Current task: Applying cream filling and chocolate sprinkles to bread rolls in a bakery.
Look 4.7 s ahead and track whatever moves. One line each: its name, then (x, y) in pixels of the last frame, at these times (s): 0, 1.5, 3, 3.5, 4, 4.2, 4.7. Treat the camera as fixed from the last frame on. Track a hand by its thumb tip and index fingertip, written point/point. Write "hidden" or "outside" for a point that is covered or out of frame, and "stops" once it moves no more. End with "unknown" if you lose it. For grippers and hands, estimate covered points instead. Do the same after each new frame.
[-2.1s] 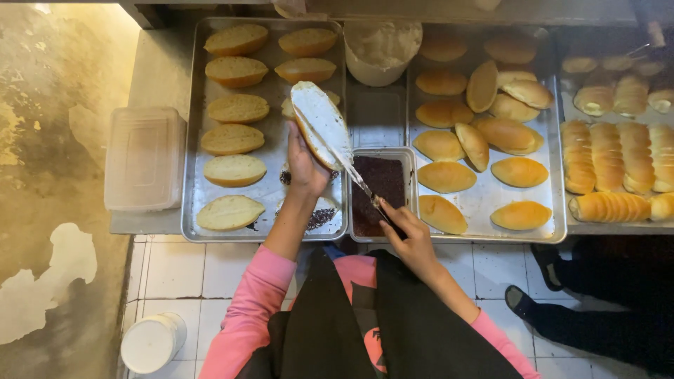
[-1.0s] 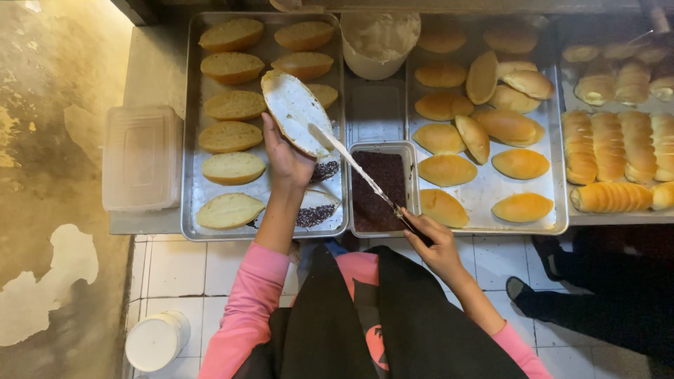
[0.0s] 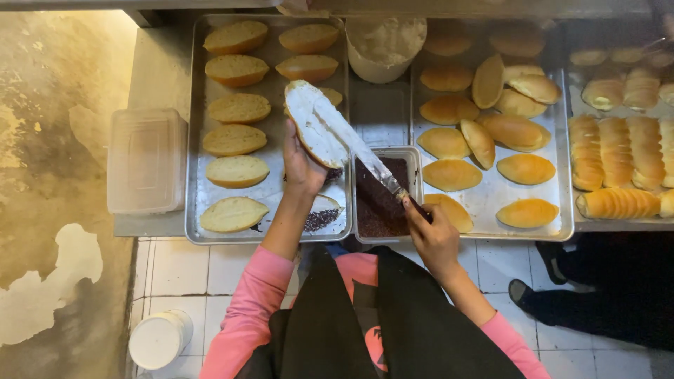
oval bread roll half: (316, 124) (350, 174) (370, 189) stops
long icing spatula with black handle: (375, 166) (408, 72) stops
left hand: (286, 122)/(309, 105) (334, 169)/(336, 158) (370, 187)/(362, 170) (364, 184)/(357, 167) (368, 186)/(361, 169) stops
right hand: (410, 216)/(405, 197) (370, 202)/(384, 179) (399, 181)/(394, 166) (380, 223)/(382, 190) (384, 181)/(389, 171) (387, 172)/(390, 162) (388, 203)/(383, 172)

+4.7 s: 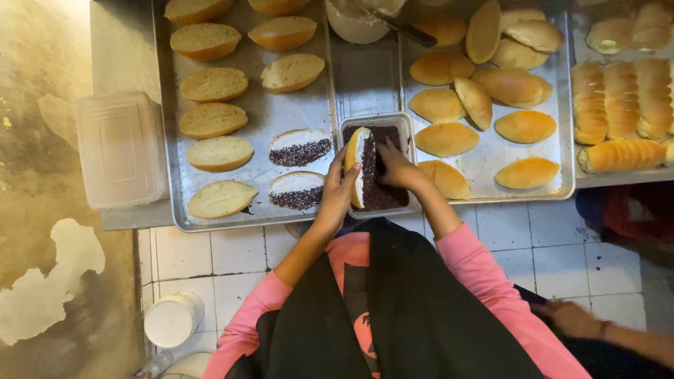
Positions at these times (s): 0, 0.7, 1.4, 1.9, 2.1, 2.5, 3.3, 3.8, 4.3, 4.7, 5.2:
oval bread roll half: (360, 166) (359, 163) (361, 163) (340, 146) (303, 116) (229, 63) (121, 50) stops
long icing spatula with black handle: (398, 26) (398, 26) (398, 26) (398, 26) (398, 26) (398, 26) (398, 26) (398, 26) (386, 20) (387, 31) (383, 43)
oval bread roll half: (293, 73) (293, 73) (293, 73) (293, 73) (293, 73) (293, 73) (286, 63) (261, 53) (190, 100) (179, 112) (213, 87)
left hand: (359, 165)/(349, 145) (361, 167)/(351, 147) (360, 166)/(348, 145) (317, 144)/(329, 130) (294, 124)/(312, 113) (292, 77)/(296, 72) (290, 66)/(282, 55) (263, 73)/(262, 51) (215, 120)/(225, 106) (210, 133)/(212, 115) (239, 102)/(249, 83)
right hand: (382, 176)/(375, 142) (382, 157)/(382, 136) (385, 155)/(380, 139) (389, 182)/(384, 168) (390, 186)/(384, 172) (381, 179)/(383, 168) (366, 172)/(373, 170) (366, 158)/(367, 140) (391, 14)/(394, 2) (380, 41)/(387, 34) (401, 62)/(400, 71)

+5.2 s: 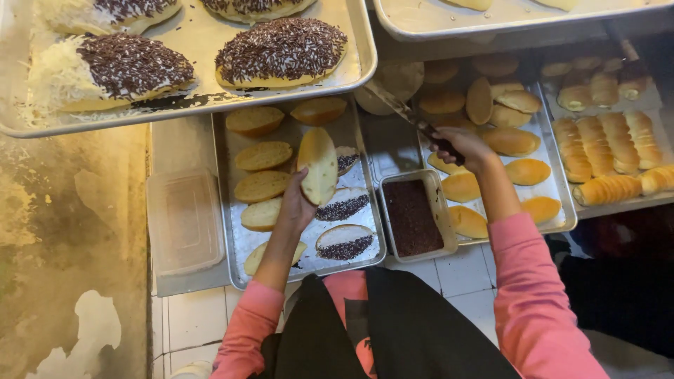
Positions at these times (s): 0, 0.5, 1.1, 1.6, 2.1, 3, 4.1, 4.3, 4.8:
long icing spatula with black handle: (409, 116) (407, 166) (425, 212) (426, 189) (429, 171) (433, 171) (423, 203) (427, 210) (414, 209)
oval bread roll half: (318, 165) (354, 140) (359, 138) (358, 139) (364, 141) (373, 146) (361, 136) (351, 137) (339, 134)
left hand: (305, 171)/(308, 153) (333, 146)/(347, 132) (330, 141)/(346, 124) (331, 147)/(348, 131) (338, 150)/(352, 130) (340, 143)/(363, 129) (328, 136)/(353, 126) (318, 137)/(345, 129) (311, 137)/(331, 125)
right hand: (436, 133)/(435, 140) (437, 217)/(437, 196) (475, 249)/(468, 223) (474, 231)/(467, 204) (472, 222)/(472, 198) (480, 220)/(478, 195) (471, 237)/(460, 211) (485, 242)/(472, 218) (463, 245)/(455, 221)

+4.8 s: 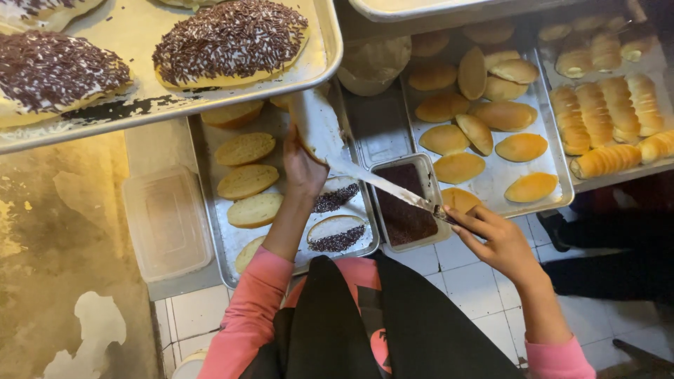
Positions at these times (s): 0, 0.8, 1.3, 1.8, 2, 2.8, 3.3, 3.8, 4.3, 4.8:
long icing spatula with black handle: (405, 196) (405, 158) (407, 163) (404, 177) (398, 193) (396, 79) (401, 84) stops
oval bread roll half: (316, 125) (341, 142) (340, 150) (329, 145) (324, 143) (315, 176) (356, 176) (383, 177) (389, 184) (389, 189)
left hand: (292, 126)/(314, 111) (314, 143)/(333, 125) (314, 149)/(331, 130) (301, 146)/(324, 131) (295, 145)/(316, 127) (293, 174)/(315, 160) (342, 174)/(347, 160) (380, 179)/(372, 163) (389, 187)/(380, 170) (393, 192)/(383, 174)
right hand: (456, 232)/(447, 208) (451, 204)/(446, 181) (452, 207)/(446, 184) (447, 213)/(440, 193) (441, 223)/(433, 203) (410, 90)/(409, 82) (393, 194)/(405, 180) (402, 206)/(405, 199) (406, 191)/(405, 188) (421, 173)/(412, 164)

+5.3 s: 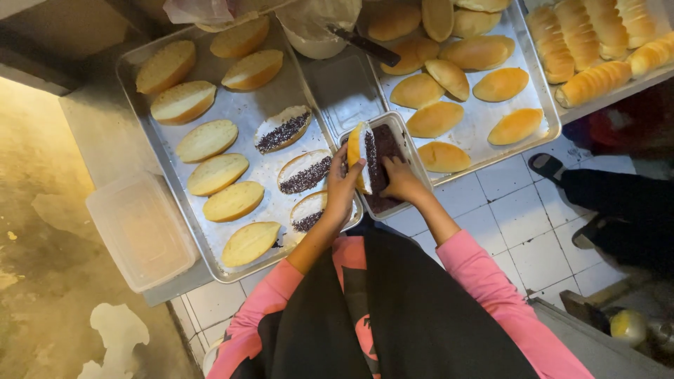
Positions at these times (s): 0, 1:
right hand: (381, 198)/(382, 156) (387, 145)/(383, 131)

